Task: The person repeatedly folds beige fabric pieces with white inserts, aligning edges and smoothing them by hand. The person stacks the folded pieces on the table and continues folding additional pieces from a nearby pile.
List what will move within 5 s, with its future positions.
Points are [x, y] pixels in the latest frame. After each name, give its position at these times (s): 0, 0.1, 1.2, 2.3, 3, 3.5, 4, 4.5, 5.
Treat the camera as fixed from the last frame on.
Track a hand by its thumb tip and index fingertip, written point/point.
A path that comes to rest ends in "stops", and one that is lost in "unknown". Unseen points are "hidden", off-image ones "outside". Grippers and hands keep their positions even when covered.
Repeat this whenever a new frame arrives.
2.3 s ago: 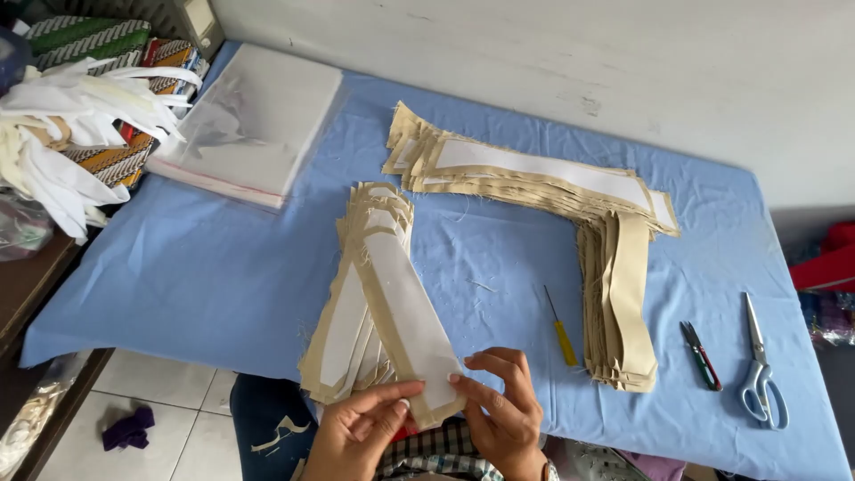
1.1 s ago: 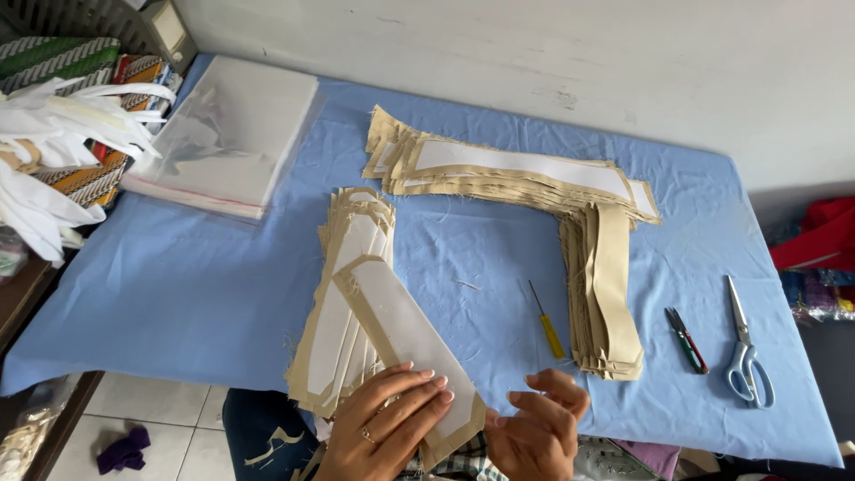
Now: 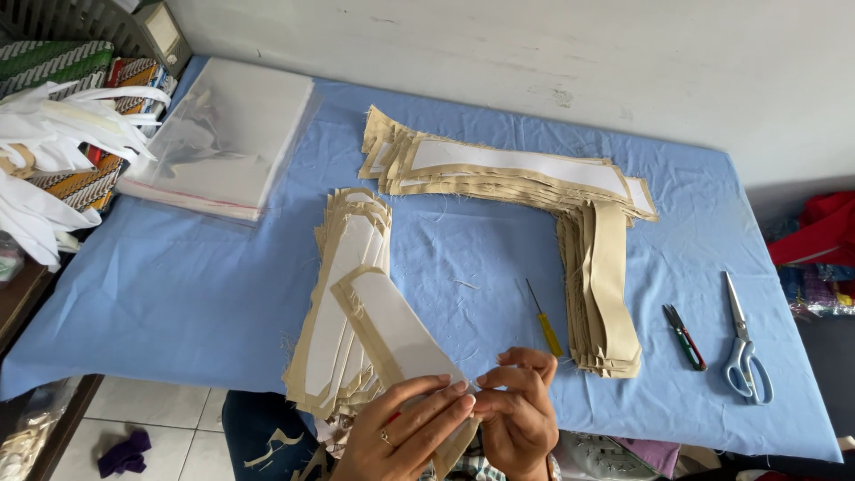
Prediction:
beige fabric piece with white interfacing: [405, 358] [405, 359] [464, 452] [437, 413] [438, 414] [439, 413] [449, 423] [442, 421] [429, 408]
left hand: [465, 416]/[470, 397] [469, 413]/[470, 399] [462, 446]/[414, 460] [388, 360]/[431, 350] [427, 374]/[443, 378] [434, 385]/[450, 379] [436, 404]/[461, 405] [422, 378]/[442, 372] [431, 382]/[431, 373]
right hand: [480, 401]/[471, 402] [478, 406]/[468, 407] [468, 418]/[470, 431] [445, 368]/[432, 383] [438, 363]/[440, 392] [444, 366]/[431, 373] [436, 352]/[446, 382] [436, 387]/[427, 398] [458, 393]/[460, 379]

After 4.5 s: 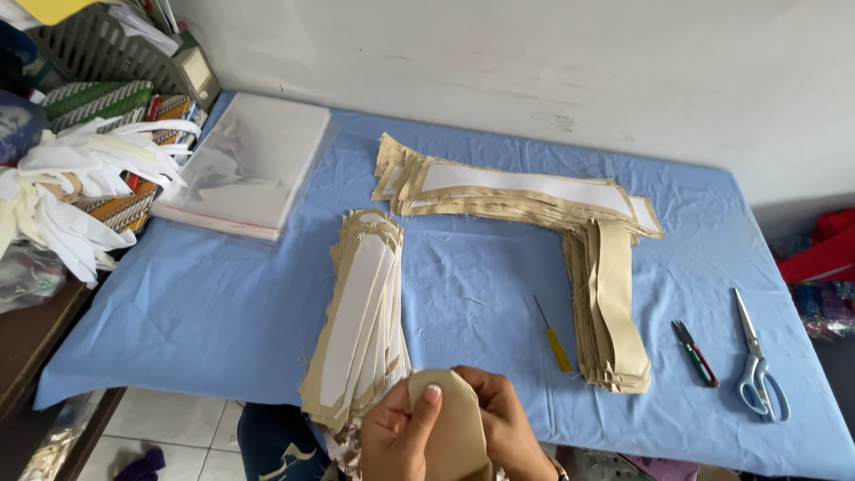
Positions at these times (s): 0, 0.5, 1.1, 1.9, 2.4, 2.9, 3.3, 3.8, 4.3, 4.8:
beige fabric piece with white interfacing: [452, 430] [438, 414] [451, 434] [447, 422] [411, 399] [468, 394] [491, 396] [463, 412] [463, 424] [453, 460]
left hand: [432, 387]/[451, 383] [440, 391]/[440, 382] [460, 401]/[446, 383] [414, 380]/[417, 376] unknown
right hand: [446, 397]/[437, 407] [465, 398]/[467, 385] [474, 386]/[469, 396] [458, 384]/[459, 393] [469, 367]/[503, 323] [530, 344]/[553, 322] [506, 381]/[506, 377] [487, 400]/[480, 391] [507, 403]/[478, 373] [459, 470]/[464, 460]

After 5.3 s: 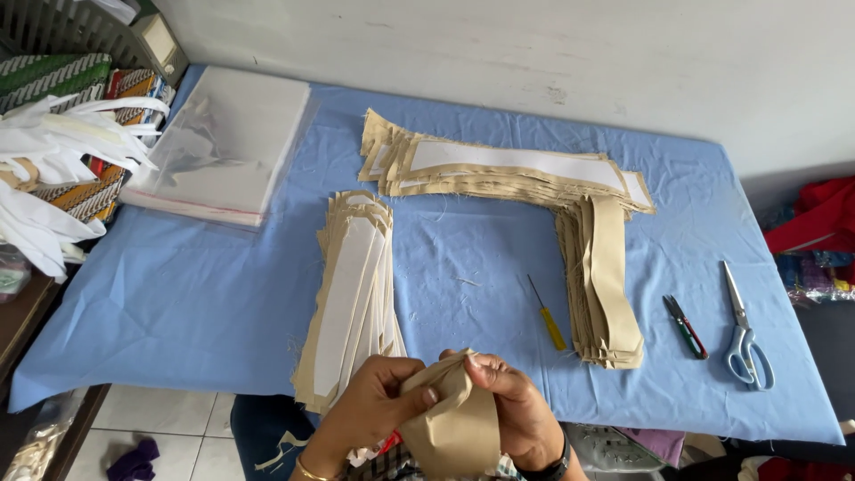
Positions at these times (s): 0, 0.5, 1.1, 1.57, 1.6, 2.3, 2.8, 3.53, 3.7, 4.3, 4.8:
beige fabric piece with white interfacing: [452, 421] [460, 400] [461, 394] [459, 396] [459, 396] [463, 399] [461, 414] [444, 409] [444, 412] [444, 415] [448, 386]
left hand: [443, 390]/[406, 407] [440, 354]/[436, 388] [440, 385]/[435, 356] [426, 377]/[433, 392] [425, 375]/[433, 390] [446, 378]/[441, 392] [446, 383]/[440, 397] [442, 374]/[438, 392] [445, 378]/[448, 373] [438, 377]/[454, 370] [400, 425]/[398, 416]
right hand: [465, 363]/[461, 385] [474, 349]/[464, 362] [483, 336]/[464, 370] [486, 341]/[469, 376] [487, 341]/[471, 377] [499, 364]/[501, 314] [486, 367]/[488, 387] [502, 364]/[494, 374] [483, 373]/[479, 343] [481, 372]/[480, 383] [544, 326]/[541, 328]

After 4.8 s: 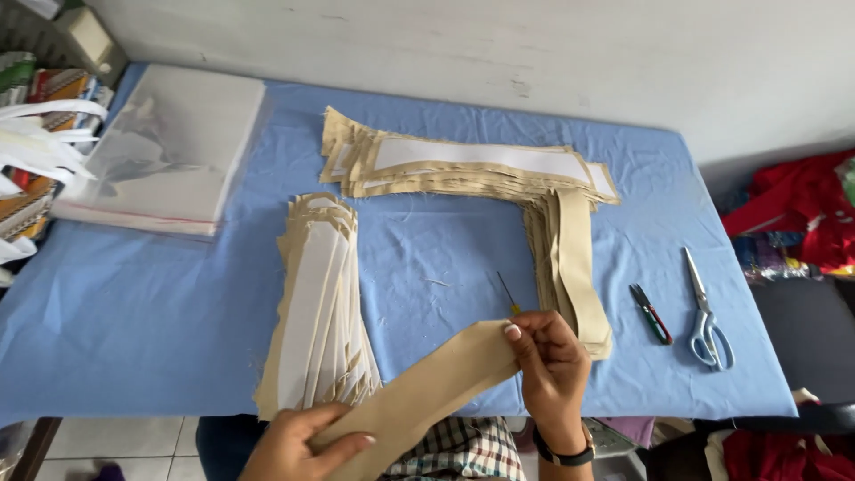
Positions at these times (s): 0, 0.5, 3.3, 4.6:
beige fabric piece with white interfacing: [421, 394] [380, 376] [525, 299] [572, 263]
left hand: [373, 438]/[372, 427] [292, 383]/[287, 415] unknown
right hand: [515, 327]/[512, 329] [502, 325]/[508, 323] [560, 345]/[547, 333] [566, 299]/[584, 279]

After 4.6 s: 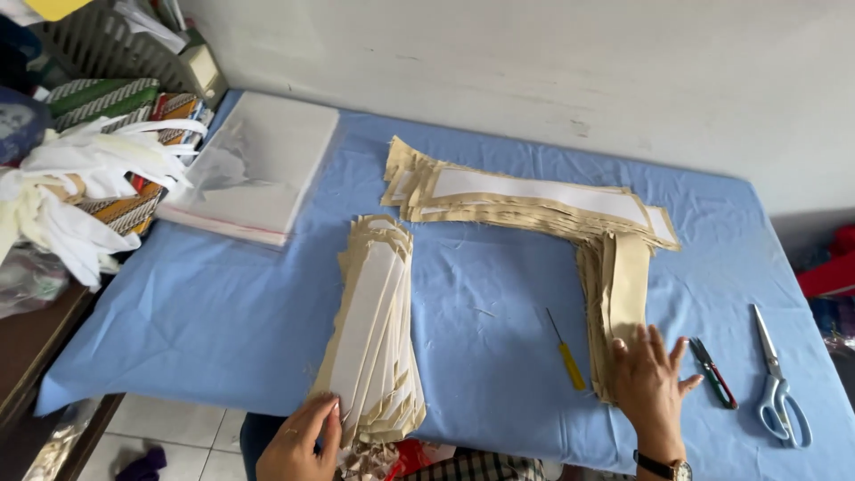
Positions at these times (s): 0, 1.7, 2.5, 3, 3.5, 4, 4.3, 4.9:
beige fabric piece with white interfacing: [359, 329] [407, 339] [419, 356] [431, 369] [435, 379] [425, 398] [434, 390] [470, 421]
left hand: [337, 412]/[339, 400] [376, 455]/[390, 416] [420, 422]/[425, 412] [446, 440]/[444, 425] [439, 433]/[470, 434] [468, 468]/[497, 445] [481, 425]/[476, 442] [453, 413]/[473, 397]
right hand: [619, 344]/[639, 325] [458, 383]/[455, 390] [484, 385]/[472, 393] [505, 389]/[492, 399] [514, 422]/[490, 431] [512, 451]/[484, 440] [511, 421]/[500, 411] [517, 422]/[491, 413]

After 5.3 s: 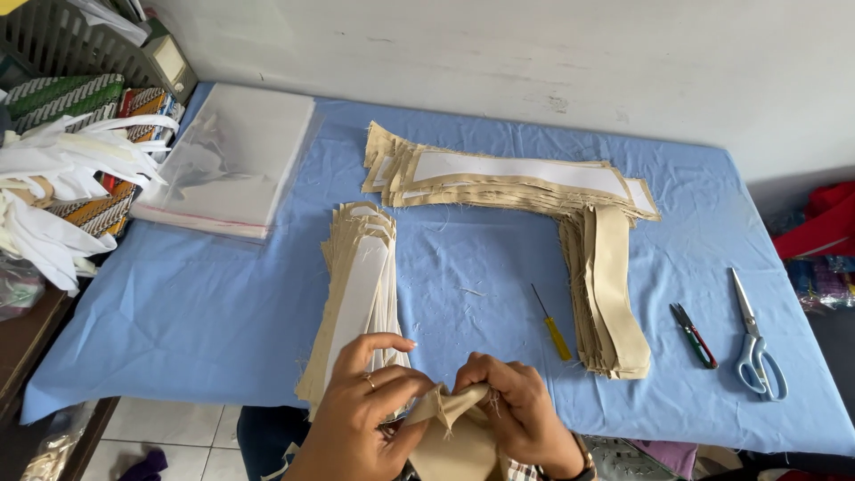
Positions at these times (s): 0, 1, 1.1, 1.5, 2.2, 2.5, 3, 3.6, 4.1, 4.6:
beige fabric piece with white interfacing: [454, 434] [445, 436] [446, 442] [456, 433] [463, 440] [446, 417] [451, 421] [442, 425] [446, 419] [448, 419]
left hand: [424, 410]/[434, 397] [423, 382]/[394, 433] [429, 386]/[400, 437] [453, 420]/[469, 432] [452, 412]/[466, 412] [424, 383]/[438, 381] [435, 389]/[446, 372] [430, 410]/[443, 379] [435, 390]/[438, 381] [447, 390]/[423, 393]
right hand: [479, 384]/[463, 395] [453, 371]/[444, 385] [449, 382]/[444, 387] [445, 362]/[445, 383] [431, 389]/[439, 408] [473, 379]/[451, 376] [450, 369]/[436, 379] [429, 378]/[437, 402] [458, 382]/[444, 365] [474, 387]/[468, 391]

